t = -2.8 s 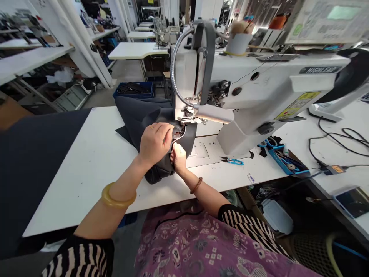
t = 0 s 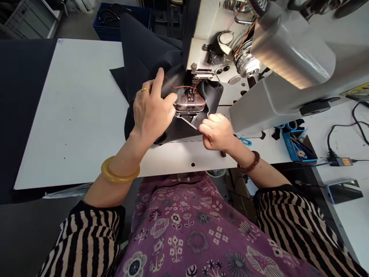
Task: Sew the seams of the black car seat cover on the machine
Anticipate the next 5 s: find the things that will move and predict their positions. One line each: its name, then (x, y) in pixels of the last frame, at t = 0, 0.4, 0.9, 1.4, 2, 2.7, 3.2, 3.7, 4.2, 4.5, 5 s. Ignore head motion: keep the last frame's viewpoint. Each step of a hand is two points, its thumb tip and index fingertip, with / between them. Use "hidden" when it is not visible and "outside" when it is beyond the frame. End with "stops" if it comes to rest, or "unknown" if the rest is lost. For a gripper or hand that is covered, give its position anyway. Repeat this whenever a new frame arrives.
black car seat cover: (164, 81) (169, 82) (167, 79) (169, 79) (168, 89) (178, 90) (174, 91) (180, 92) (183, 99) (186, 100) (187, 99)
orange thread ends: (180, 87) (185, 80) (196, 97) stops
left hand: (170, 103)/(178, 99) (171, 92)/(175, 96) (171, 91)/(177, 97) (174, 99)/(176, 108) (176, 128)/(183, 126) (164, 110)/(169, 109) (163, 122)/(169, 127) (164, 113)/(174, 110) (170, 106)/(168, 112) (169, 106)/(174, 104) (173, 108)/(175, 109)
right hand: (204, 130)/(203, 131) (205, 88)/(208, 86) (213, 88)/(210, 83) (219, 99)/(216, 96) (203, 105)/(201, 109) (203, 102)/(203, 109) (208, 116)/(204, 116) (202, 120)/(200, 119) (205, 108)/(202, 116) (204, 116)/(198, 116) (196, 108)/(195, 111)

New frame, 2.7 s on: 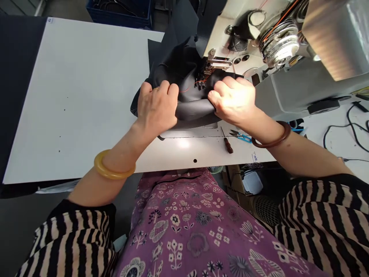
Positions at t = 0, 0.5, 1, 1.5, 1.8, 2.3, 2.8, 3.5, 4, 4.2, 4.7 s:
black car seat cover: (186, 81) (181, 82) (188, 84) (192, 91) (195, 92) (196, 91) (200, 95) (199, 96) (205, 92) (208, 90) (208, 91)
left hand: (169, 102)/(175, 101) (170, 115)/(176, 121) (171, 105)/(182, 103) (177, 98)/(175, 105) (176, 98)/(181, 97) (180, 101)/(182, 102) (188, 98)/(183, 105) (183, 107)/(186, 104) (184, 98)/(185, 89) (191, 103)/(184, 94) (189, 98)/(185, 93)
right hand: (211, 96)/(210, 103) (216, 111)/(210, 110) (210, 114)/(206, 114) (214, 101)/(210, 110) (213, 111)/(206, 111) (205, 101)/(202, 105) (207, 109)/(208, 113) (210, 101)/(210, 108) (207, 118)/(197, 112) (214, 102)/(202, 97) (196, 108)/(195, 109)

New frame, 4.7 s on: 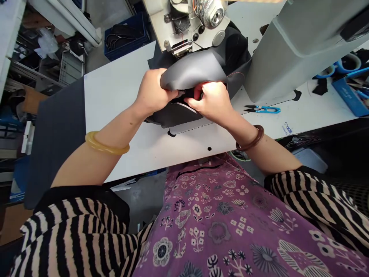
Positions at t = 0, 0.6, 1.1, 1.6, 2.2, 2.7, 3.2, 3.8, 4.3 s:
left hand: (178, 92)/(171, 90) (177, 96)/(171, 89) (174, 95)/(168, 88) (174, 96)/(170, 88) (173, 99)/(167, 91) (174, 101)/(171, 91) (176, 100)/(166, 91) (173, 101)/(167, 92) (176, 102)/(167, 93)
right hand: (188, 99)/(190, 99) (179, 94)/(186, 101) (183, 100)/(186, 103) (181, 95)/(187, 101) (187, 112)/(190, 114) (178, 105)/(184, 103) (194, 116)/(199, 119) (182, 97)/(185, 100) (181, 110)/(188, 110)

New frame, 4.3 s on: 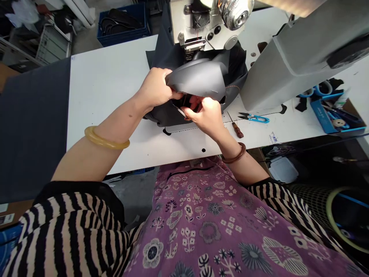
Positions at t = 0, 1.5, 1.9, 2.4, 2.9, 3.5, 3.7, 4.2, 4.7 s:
black car seat cover: (195, 82) (186, 80) (188, 83) (190, 85) (190, 85) (188, 88) stops
orange thread ends: hidden (190, 113) (195, 121) (192, 125) (194, 119) (194, 120) (195, 120) (193, 121) (193, 124)
left hand: (177, 100)/(170, 89) (177, 83)/(179, 92) (176, 85)/(179, 97) (180, 83)/(182, 95) (182, 79)/(182, 92) (180, 96)/(184, 97) stops
right hand: (181, 108)/(188, 109) (188, 121)/(183, 129) (194, 141)/(184, 141) (194, 145)/(182, 145) (199, 138)/(187, 135) (193, 132)/(183, 131) (195, 132)/(185, 131) (190, 139)/(180, 137) (193, 151)/(189, 152)

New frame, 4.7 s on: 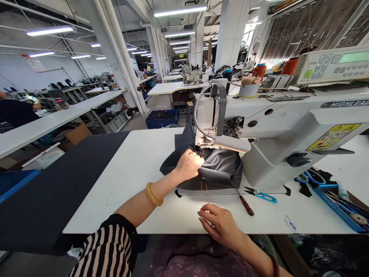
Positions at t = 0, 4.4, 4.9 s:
left hand: (195, 165)/(198, 166) (197, 158)/(197, 153) (198, 158)/(198, 152)
right hand: (203, 217)/(199, 217) (219, 163)/(212, 161) (201, 163)/(206, 165)

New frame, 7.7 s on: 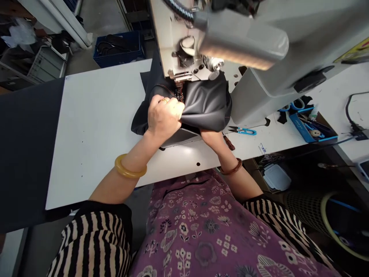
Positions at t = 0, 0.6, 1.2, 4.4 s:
left hand: (174, 115)/(178, 116) (168, 112)/(174, 107) (173, 112)/(180, 116) (180, 115)/(187, 113)
right hand: (196, 122)/(193, 124) (206, 155)/(207, 157) (191, 136)/(184, 131) unknown

